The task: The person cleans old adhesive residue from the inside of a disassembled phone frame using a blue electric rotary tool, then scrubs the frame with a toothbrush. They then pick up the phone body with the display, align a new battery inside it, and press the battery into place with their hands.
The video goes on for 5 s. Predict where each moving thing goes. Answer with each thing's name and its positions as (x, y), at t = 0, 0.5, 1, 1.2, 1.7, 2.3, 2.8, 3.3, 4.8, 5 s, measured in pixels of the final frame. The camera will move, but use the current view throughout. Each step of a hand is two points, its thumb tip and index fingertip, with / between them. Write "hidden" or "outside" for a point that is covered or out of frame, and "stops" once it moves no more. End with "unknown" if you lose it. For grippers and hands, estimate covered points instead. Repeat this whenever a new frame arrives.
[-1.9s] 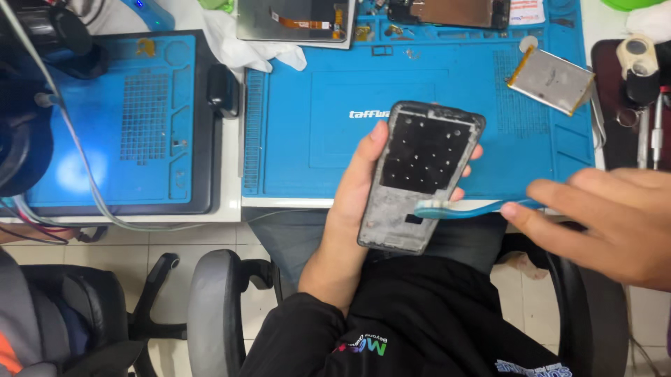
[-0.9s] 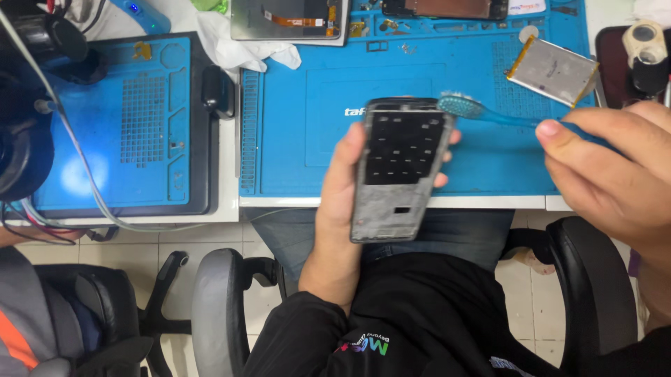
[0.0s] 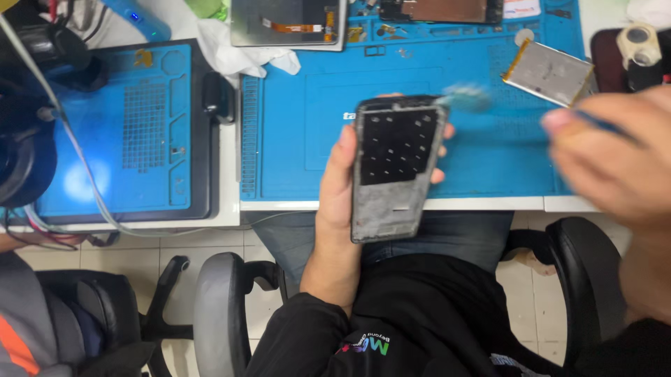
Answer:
phone mid-frame with black and grey plate: (396, 168) (420, 169) (422, 179) (417, 178) (393, 174) (423, 183) (413, 188) (417, 183) (359, 129) (351, 132)
blue toothbrush: (540, 113) (500, 111) (556, 80) (487, 113) (554, 81) (499, 136) (546, 144) (523, 144) (439, 212) (461, 191)
left hand: (345, 131)/(404, 103) (375, 119)/(438, 112) (381, 127)/(443, 129) (378, 119)/(441, 116) (343, 126)/(408, 113) (365, 132)/(424, 120) (368, 138)/(433, 129) (368, 134)/(431, 125) (296, 121)/(344, 82) (288, 129)/(330, 88)
right hand: (562, 137)/(561, 120) (503, 141)/(489, 129) (532, 136)/(507, 123) (530, 130)/(508, 109) (551, 126)/(547, 116) (528, 144)/(523, 135) (558, 158)/(552, 142) (542, 152)/(531, 139) (462, 219)/(453, 212) (464, 209)/(461, 206)

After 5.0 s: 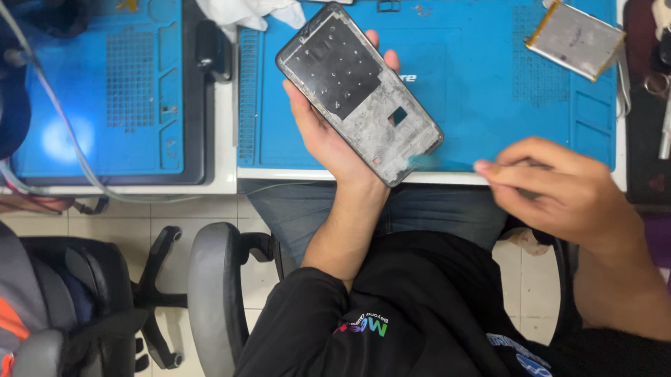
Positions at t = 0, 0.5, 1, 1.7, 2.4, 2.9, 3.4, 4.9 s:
phone mid-frame with black and grey plate: (360, 95) (375, 98) (436, 120) (485, 126) (455, 113) (447, 122) (468, 160) (468, 160)
blue toothbrush: (472, 164) (450, 187) (505, 162) (498, 167) (496, 198) hidden hidden (475, 167)
left hand: (291, 89)/(340, 43) (284, 91)/(326, 36) (363, 71)/(436, 61) (424, 75)/(487, 83) (367, 68)/(431, 54) (416, 71)/(394, 45) (442, 94)/(386, 32) (323, 107)/(384, 40)
right hand: (473, 183)/(471, 180) (486, 180)/(484, 178) (539, 168)/(525, 159) (517, 160)/(502, 149) (514, 196)/(501, 176) unknown

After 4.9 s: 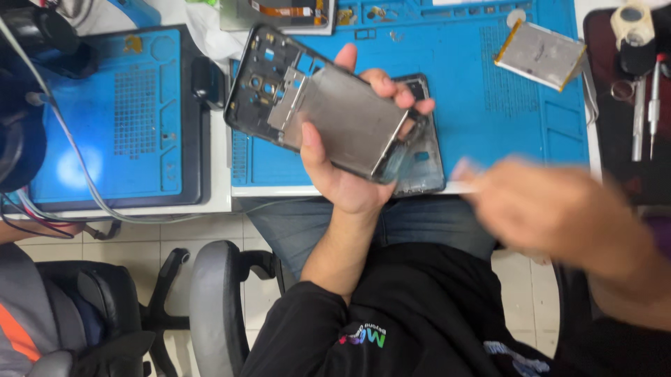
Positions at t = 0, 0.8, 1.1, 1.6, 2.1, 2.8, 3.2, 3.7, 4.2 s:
blue toothbrush: (451, 176) (465, 179) (494, 149) (488, 150) (494, 150) (463, 183) (468, 174) (443, 193) (483, 75)
black phone back housing with metal plate: (325, 105) (336, 112) (335, 111) (342, 109) (347, 108) (343, 110) (361, 110) (393, 105) (447, 132)
left hand: (301, 128)/(353, 66) (307, 132)/(361, 73) (306, 133)/(364, 72) (272, 144)/(358, 72) (282, 135)/(358, 72) (278, 130)/(356, 63) (297, 123)/(380, 72) (328, 107)/(404, 73) (388, 103)/(463, 98)
right hand: (487, 178)/(494, 186) (507, 192)/(485, 173) (498, 185)/(485, 163) (493, 179)/(477, 164) (500, 187)/(490, 171) (494, 190)/(480, 168) (484, 190)/(469, 171) (478, 197)/(459, 179) (500, 93)/(501, 73)

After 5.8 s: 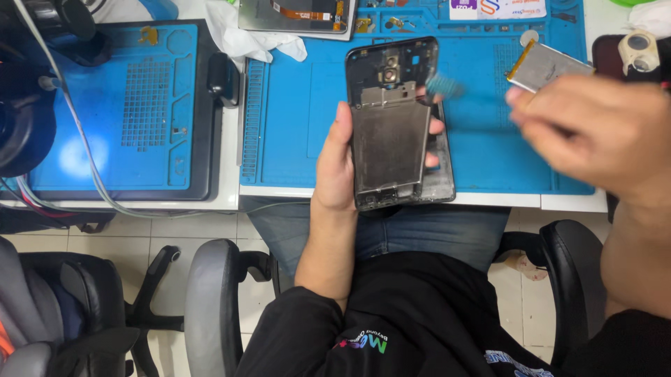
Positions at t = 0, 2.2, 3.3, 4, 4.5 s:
blue toothbrush: (498, 99) (614, 72) (599, 67) stops
black phone back housing with metal plate: (390, 126) outside stops
display panel with orange flex cable: (296, 15) hidden (314, 6) (321, 7) (320, 6)
right hand: (521, 112)/(520, 103) (584, 198)/(582, 186) (366, 10)/outside outside outside

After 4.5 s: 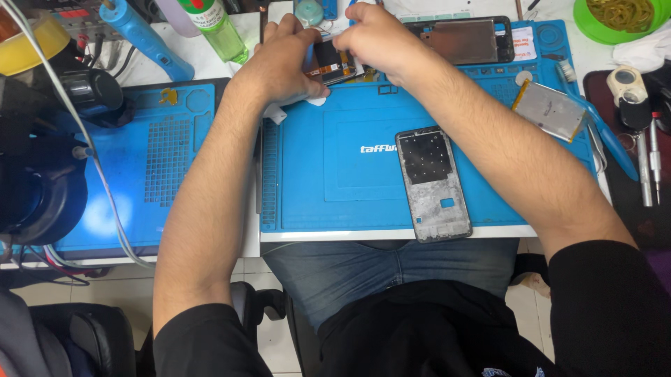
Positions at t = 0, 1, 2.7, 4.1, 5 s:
phone mid-frame with black and grey plate: (433, 184) (433, 184) (442, 177) (401, 145) (431, 161)
display panel with orange flex cable: (327, 59) (365, 13) (513, 69) (480, 148) (490, 155)
left hand: (330, 100)/(327, 26) outside (473, 182)/(415, 117) (375, 147)/(355, 88) (438, 199)/(345, 92)
right hand: (318, 33)/outside outside (541, 23)/(523, 36) (494, 216)/(517, 128) (510, 222)/(540, 129)

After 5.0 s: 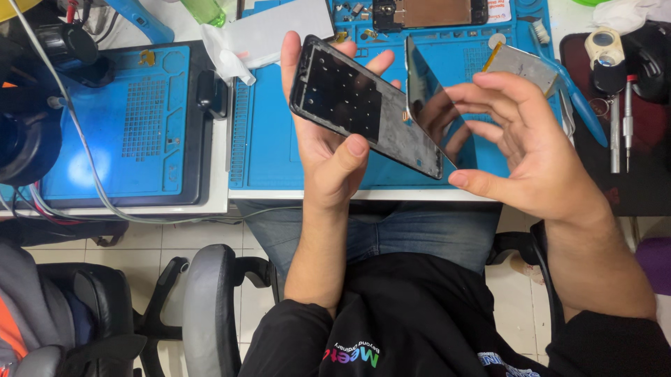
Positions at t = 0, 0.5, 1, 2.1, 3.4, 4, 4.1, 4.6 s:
phone mid-frame with black and grey plate: (362, 107) (377, 116) (390, 127) (382, 142) (412, 103) (428, 133) stops
display panel with orange flex cable: (435, 110) (426, 117) (409, 126) (384, 140) hidden hidden hidden hidden
left hand: (362, 141)/(292, 44) (410, 168)/(347, 61) (420, 187)/(378, 73) (332, 123)/(408, 79) (361, 141)/(345, 74) (427, 190)/(410, 114) (430, 193)/(413, 122) (428, 196)/(413, 125)
right hand: (457, 180)/(479, 80) (449, 186)/(467, 91) (430, 194)/(427, 130) (500, 217)/(471, 113) (477, 144)/(465, 101) (440, 162)/(455, 144) (439, 159)/(447, 145) (437, 167)/(434, 147)

